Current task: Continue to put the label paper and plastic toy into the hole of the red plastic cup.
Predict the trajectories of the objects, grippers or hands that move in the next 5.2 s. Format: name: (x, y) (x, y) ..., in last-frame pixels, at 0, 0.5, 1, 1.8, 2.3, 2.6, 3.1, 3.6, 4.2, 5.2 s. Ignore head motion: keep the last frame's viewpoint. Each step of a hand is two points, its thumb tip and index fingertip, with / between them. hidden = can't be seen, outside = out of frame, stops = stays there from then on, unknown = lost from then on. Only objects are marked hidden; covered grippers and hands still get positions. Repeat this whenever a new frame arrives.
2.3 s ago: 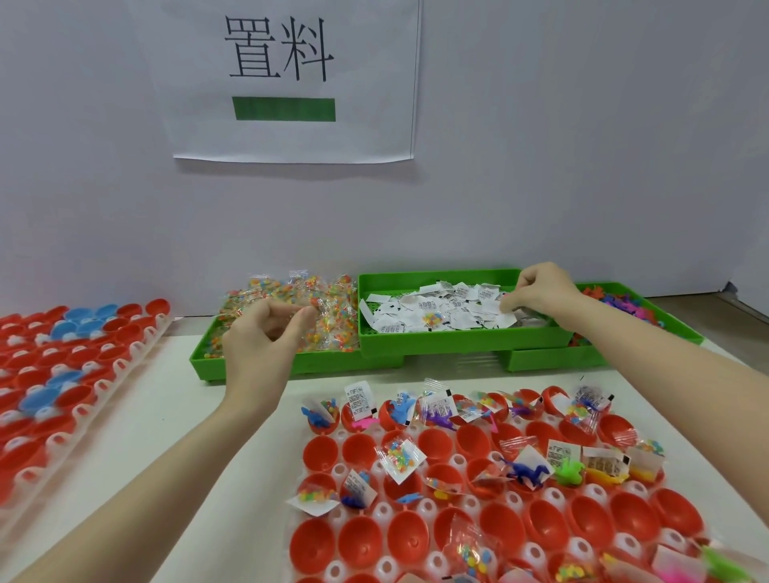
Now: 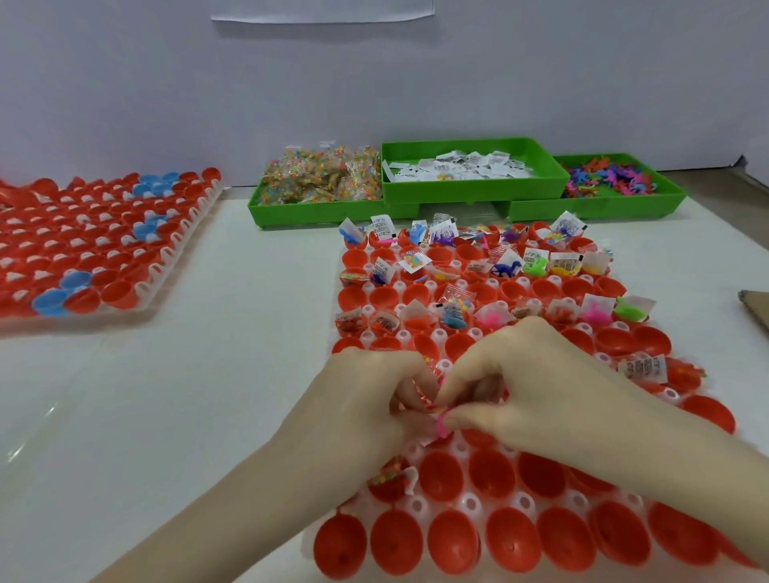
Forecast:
white label paper: hidden hidden hidden hidden hidden hidden hidden (518, 137) (493, 101) (497, 425)
clear candy packet: hidden hidden hidden hidden hidden hidden (302, 168) (295, 169) (326, 156) hidden
right hand: (430, 420)/(418, 413) (438, 418)/(468, 418) (575, 130)/(577, 151) (601, 166)/(602, 169) (520, 148)/(522, 150) (513, 178)/(514, 168) (516, 180)/(518, 173) (511, 144)/(514, 149) (480, 103)/(487, 104) (524, 393)/(502, 294)

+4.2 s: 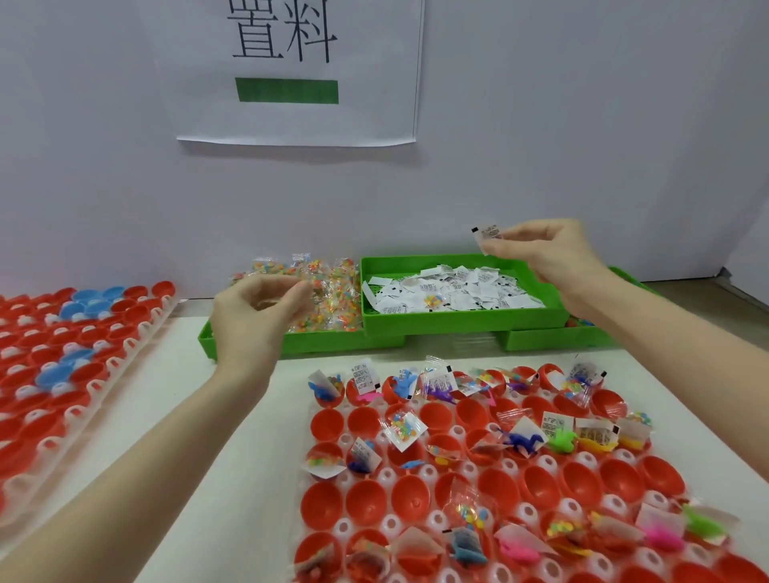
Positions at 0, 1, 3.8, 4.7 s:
white label paper: (487, 236) outside hidden hidden
left hand: (307, 282)/(306, 282) outside (306, 311)/(282, 325) (248, 283)/(249, 276)
right hand: (473, 239)/(479, 237) outside (620, 348)/(615, 348) (594, 263)/(576, 251)

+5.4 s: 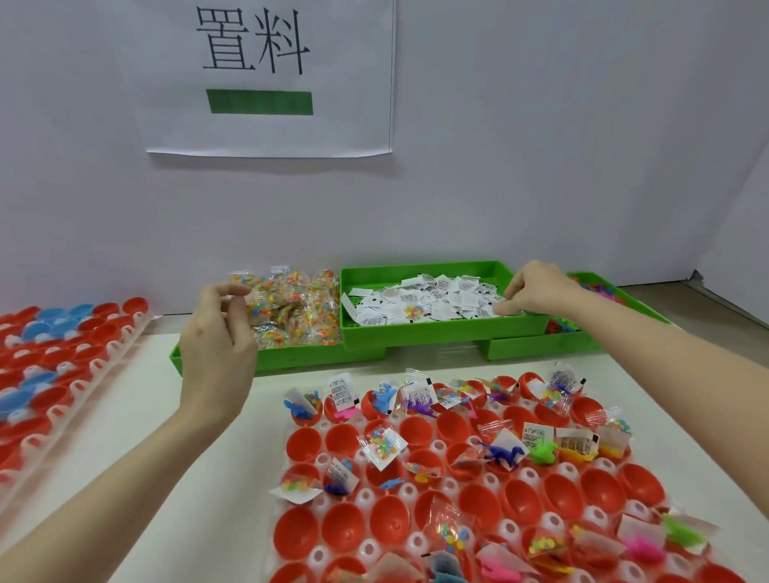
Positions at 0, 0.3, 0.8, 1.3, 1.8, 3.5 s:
white label paper: hidden (507, 305) (495, 248) outside outside hidden
clear candy packet: (249, 301) (257, 303) (308, 338) hidden hidden hidden
left hand: (238, 294)/(249, 287) (244, 292)/(254, 287) (289, 309)/(305, 311) outside outside outside
right hand: (488, 310)/(502, 304) (495, 294)/(507, 295) (507, 236)/(507, 240) outside outside outside

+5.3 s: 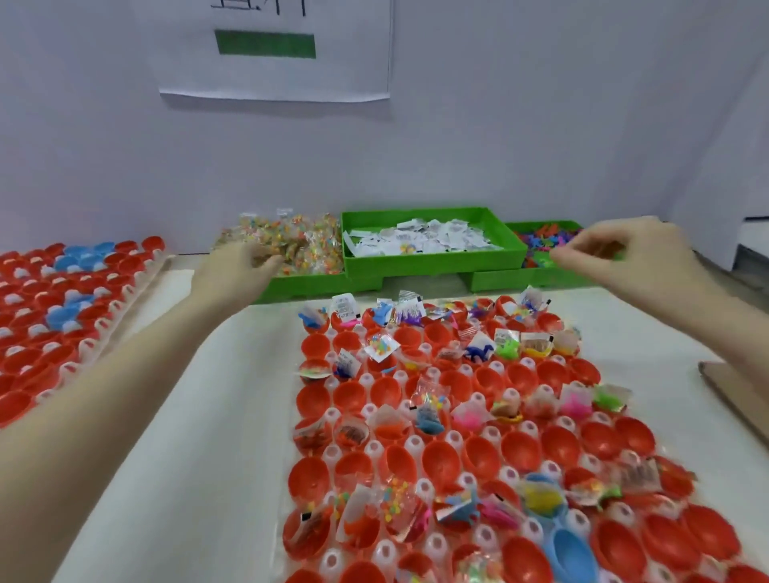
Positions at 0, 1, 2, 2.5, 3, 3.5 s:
white label paper: hidden hidden hidden (470, 223) (426, 307) (490, 542)
dark blue plastic toy: hidden hidden hidden hidden (489, 290) (619, 527)
clear candy packet: hidden hidden (248, 237) (259, 245) (400, 345) hidden
left hand: (279, 248)/(267, 254) (270, 241)/(258, 261) (249, 230)/(252, 239) (258, 226)/(263, 238) (402, 300)/(417, 336) (514, 530)/(535, 515)
right hand: (542, 256)/(551, 271) (531, 252)/(549, 242) (443, 239)/(460, 239) (459, 207)/(466, 212) (429, 289)/(423, 299) (474, 530)/(457, 511)

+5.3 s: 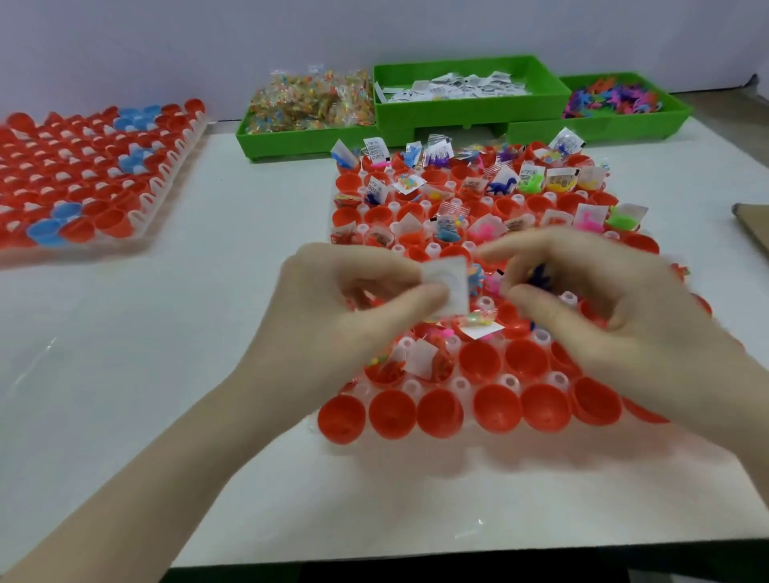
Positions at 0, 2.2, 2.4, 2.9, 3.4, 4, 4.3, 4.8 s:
white label paper: hidden hidden hidden hidden hidden hidden (513, 67) (517, 36)
clear candy packet: hidden hidden hidden hidden (303, 95) (294, 102) (287, 99) (299, 87)
left hand: (471, 296)/(458, 293) (309, 97)/(302, 123) (319, 112)/(298, 134) (325, 118)/(310, 130) (306, 91)/(297, 105) (301, 100)/(296, 96) (291, 92)/(283, 90) (311, 79)/(299, 74)
right hand: (492, 303)/(478, 257) (561, 107)/(577, 118) (573, 86)/(573, 92) (580, 108)/(576, 104) (575, 40)/(551, 48) (498, 82)/(510, 81) (512, 60)/(511, 71) (516, 27)/(521, 43)

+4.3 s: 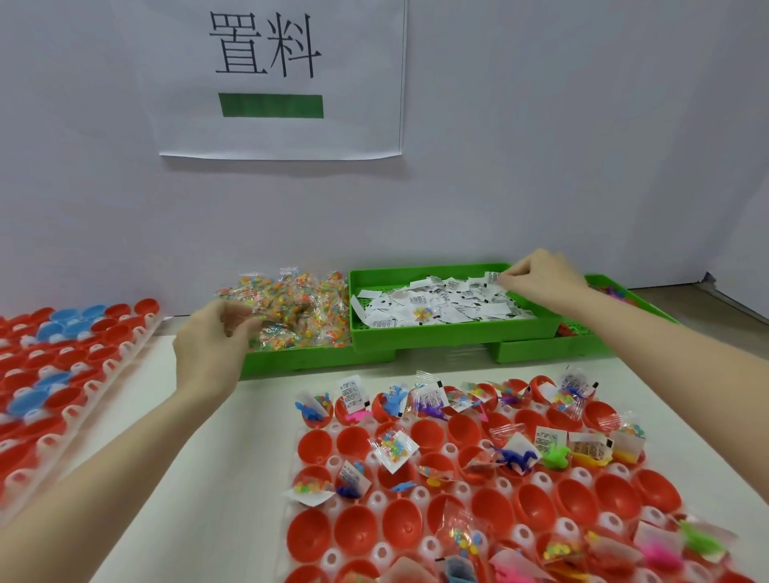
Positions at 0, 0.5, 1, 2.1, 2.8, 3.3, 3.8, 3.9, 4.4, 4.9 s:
white label paper: (494, 280) (499, 263) (591, 556) outside hidden hidden hidden hidden hidden hidden
blue plastic toy: hidden hidden (705, 514) hidden outside hidden hidden hidden hidden hidden
clear candy packet: (250, 317) (264, 313) (547, 581) hidden hidden hidden hidden hidden hidden hidden
left hand: (256, 312)/(247, 307) (278, 305)/(266, 300) (614, 524)/(633, 511) outside outside outside (305, 312)/(281, 342) (308, 324)/(280, 362) (292, 303)/(274, 331) (268, 301)/(261, 318)
right hand: (493, 275)/(492, 282) (497, 257)/(503, 269) (588, 560)/(600, 564) unknown

